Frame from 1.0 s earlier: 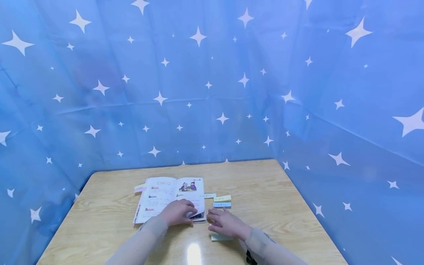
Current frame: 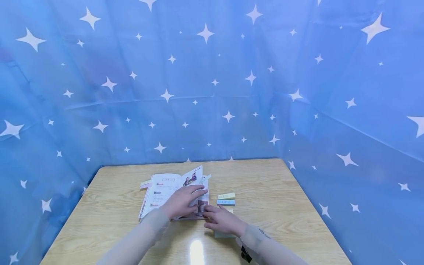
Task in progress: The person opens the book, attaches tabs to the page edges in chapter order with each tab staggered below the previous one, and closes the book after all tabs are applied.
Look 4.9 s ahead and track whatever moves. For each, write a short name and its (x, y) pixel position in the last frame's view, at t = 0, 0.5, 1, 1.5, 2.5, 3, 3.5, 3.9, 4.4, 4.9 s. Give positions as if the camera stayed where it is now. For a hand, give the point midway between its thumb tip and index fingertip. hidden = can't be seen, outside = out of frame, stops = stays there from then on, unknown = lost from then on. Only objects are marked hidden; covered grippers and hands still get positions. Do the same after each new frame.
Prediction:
left hand: (208, 199) (200, 201) (184, 202) (179, 204) (186, 199) (187, 190) (185, 185) (186, 184) (184, 202) (183, 210)

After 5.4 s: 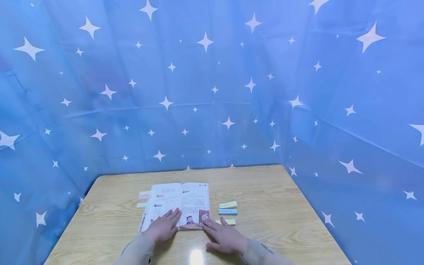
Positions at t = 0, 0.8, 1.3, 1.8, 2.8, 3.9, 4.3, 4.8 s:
yellow sticky tab pad: (228, 205) (228, 205) (228, 205) (228, 205) (223, 204) (223, 203) (218, 201) (209, 200)
left hand: (185, 221) (190, 216) (201, 207) (217, 208) (218, 207) (220, 205) (215, 203) (206, 203)

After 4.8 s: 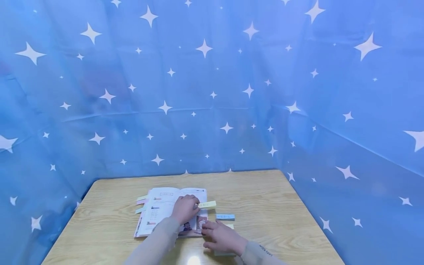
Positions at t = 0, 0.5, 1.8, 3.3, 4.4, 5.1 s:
yellow sticky tab pad: (207, 205) (203, 204) (199, 200) (198, 201) (191, 201) (192, 203)
single yellow sticky tab: hidden hidden (201, 199) (199, 199) (207, 207) (208, 213)
left hand: (204, 207) (201, 206) (198, 202) (197, 202) (190, 201) (190, 204)
right hand: (207, 238) (218, 212) (215, 197) (211, 199) (221, 206) (224, 212)

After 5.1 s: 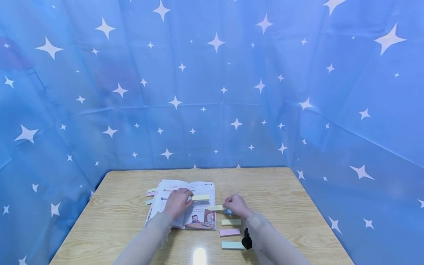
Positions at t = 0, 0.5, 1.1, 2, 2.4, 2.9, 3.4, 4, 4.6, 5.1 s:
yellow sticky tab pad: (200, 197) (202, 200) (210, 209) (234, 255) stops
left hand: (198, 199) (200, 201) (208, 210) (229, 254) (229, 257) (220, 223) (214, 214) stops
right hand: (232, 208) (233, 207) (233, 207) (233, 207) (233, 207) (233, 208) (233, 208) (233, 208) (226, 207) (219, 213)

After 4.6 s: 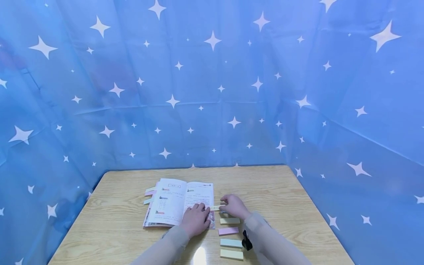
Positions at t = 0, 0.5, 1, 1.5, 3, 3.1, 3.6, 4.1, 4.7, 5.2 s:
right hand: (225, 206) (218, 212) (219, 213) (219, 213) (226, 211) (228, 213) (230, 223) (230, 224) (227, 231) (226, 229)

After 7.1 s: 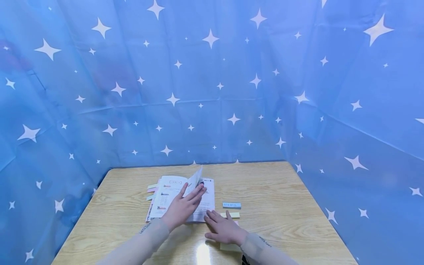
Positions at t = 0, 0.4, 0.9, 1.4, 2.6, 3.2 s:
single yellow sticky tab: hidden (173, 176) (149, 197) stops
left hand: (199, 202) (188, 204) (187, 205) (184, 202) stops
right hand: (209, 226) (209, 227) (209, 228) (209, 228) (186, 217) (185, 208)

